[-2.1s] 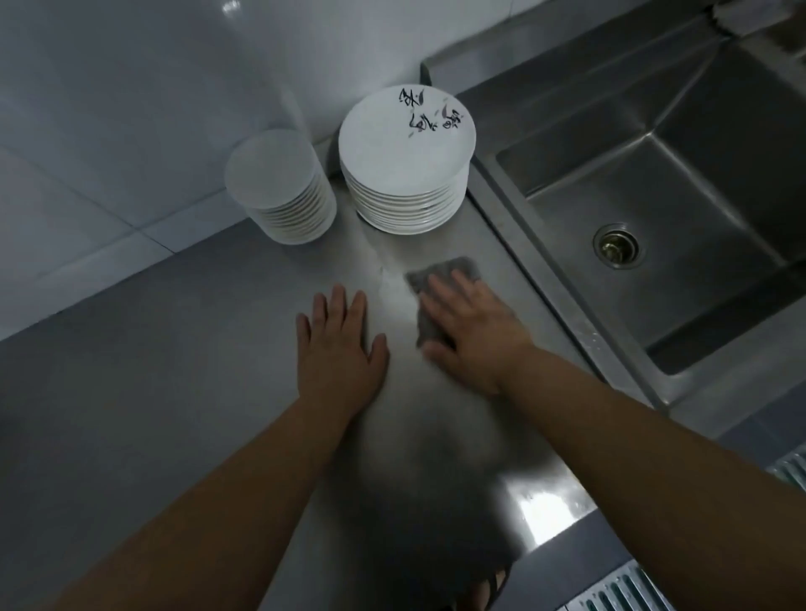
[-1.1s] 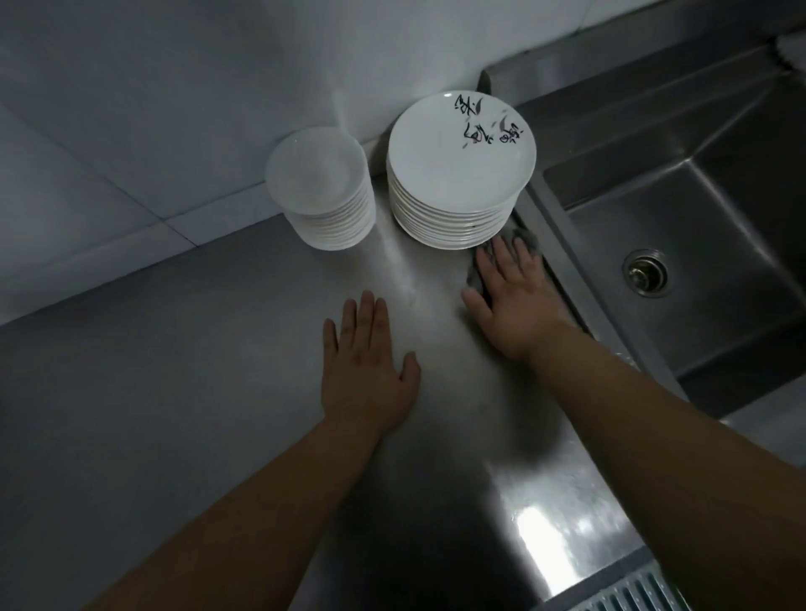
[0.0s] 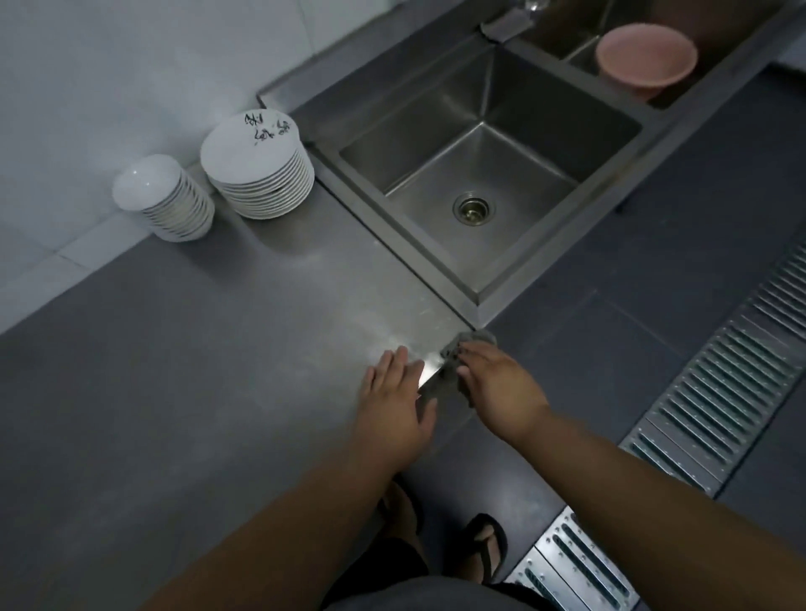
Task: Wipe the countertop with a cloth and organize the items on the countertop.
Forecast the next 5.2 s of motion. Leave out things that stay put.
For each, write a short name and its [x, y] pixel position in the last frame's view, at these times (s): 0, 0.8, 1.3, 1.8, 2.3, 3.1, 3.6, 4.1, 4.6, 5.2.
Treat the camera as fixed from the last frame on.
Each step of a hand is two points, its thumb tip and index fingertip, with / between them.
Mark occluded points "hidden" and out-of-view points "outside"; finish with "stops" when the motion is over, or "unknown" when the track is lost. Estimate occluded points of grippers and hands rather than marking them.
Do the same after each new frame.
gray cloth: [469, 349] [565, 274] [550, 242] [556, 236] [556, 236] hidden hidden hidden hidden hidden
left hand: [431, 401]/[420, 365] [510, 254]/[503, 250] [510, 209]/[503, 204] [475, 273]/[457, 268] [388, 464]/[362, 450] outside outside outside outside outside
right hand: [462, 370]/[462, 356] [586, 247]/[596, 274] [546, 231]/[544, 209] [531, 259]/[516, 242] [458, 351]/[432, 323] outside outside outside outside outside

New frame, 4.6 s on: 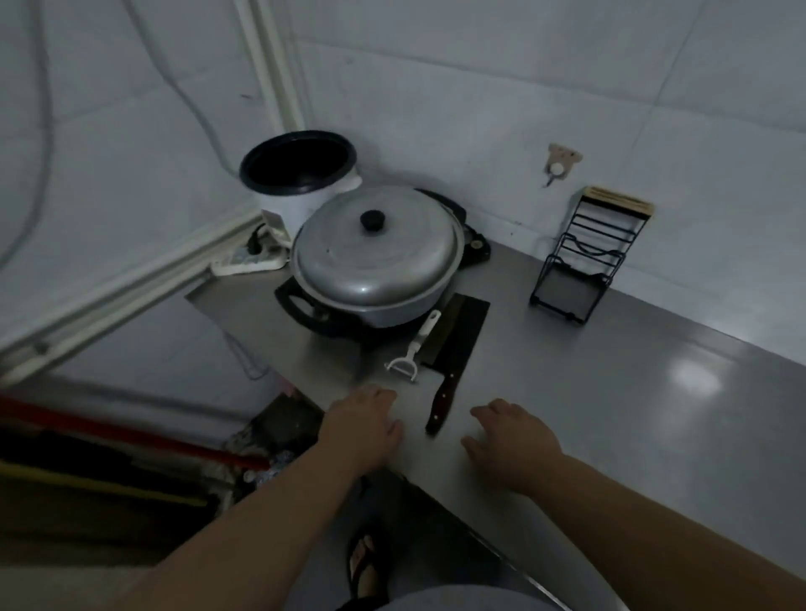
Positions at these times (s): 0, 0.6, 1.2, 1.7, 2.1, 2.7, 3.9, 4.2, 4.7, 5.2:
white peeler: [414, 346] [414, 346] [424, 337] [441, 329] [500, 265] [535, 199] [540, 204] stops
left hand: [401, 417]/[392, 387] [421, 359]/[413, 334] [423, 354]/[412, 350] [434, 350]/[425, 347] [491, 287]/[483, 284] [531, 222]/[519, 216] [535, 232]/[522, 224] [534, 255]/[525, 243] [478, 317]/[477, 307] [402, 393]/[390, 383]
right hand: [463, 434]/[472, 404] [469, 393]/[481, 404] [492, 382]/[500, 393] [523, 365]/[529, 361] [550, 316]/[561, 314] [579, 258]/[589, 264] [605, 269]/[623, 269] [599, 283]/[620, 278] [533, 325]/[551, 310] [455, 387]/[462, 364]

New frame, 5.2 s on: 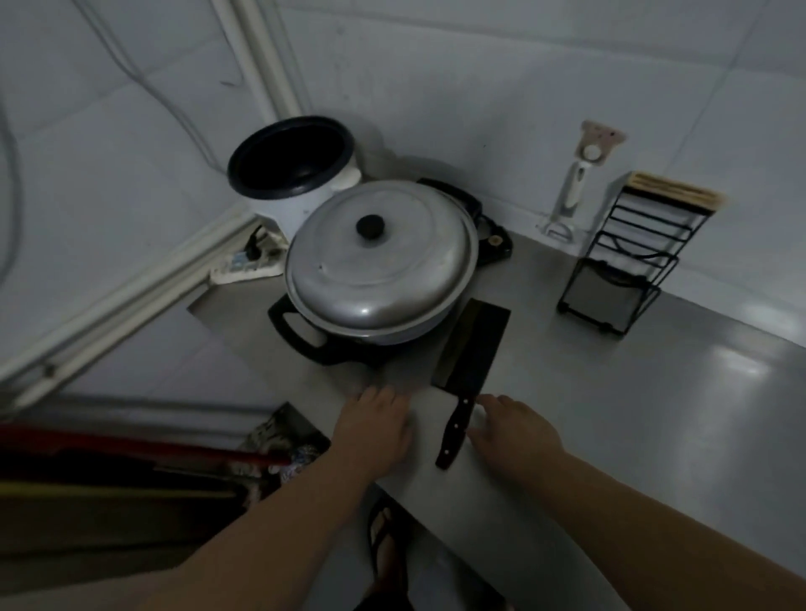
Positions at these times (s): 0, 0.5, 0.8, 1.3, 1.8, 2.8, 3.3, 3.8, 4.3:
cleaver with dark handle: [470, 370] [472, 367] [471, 368] [483, 367] [526, 379] [597, 350] [727, 149] [739, 91] [707, 145]
left hand: [407, 429]/[396, 413] [396, 449]/[392, 422] [381, 454]/[380, 431] [406, 417]/[410, 394] [470, 353]/[474, 318] [548, 309]/[549, 274] [625, 141]/[627, 116] [662, 88]/[647, 60] [644, 118]/[635, 94]
right hand: [468, 422]/[476, 391] [421, 449]/[453, 412] [440, 452]/[465, 414] [490, 447]/[505, 428] [573, 385]/[585, 380] [642, 320]/[681, 296] outside outside [788, 54]/outside

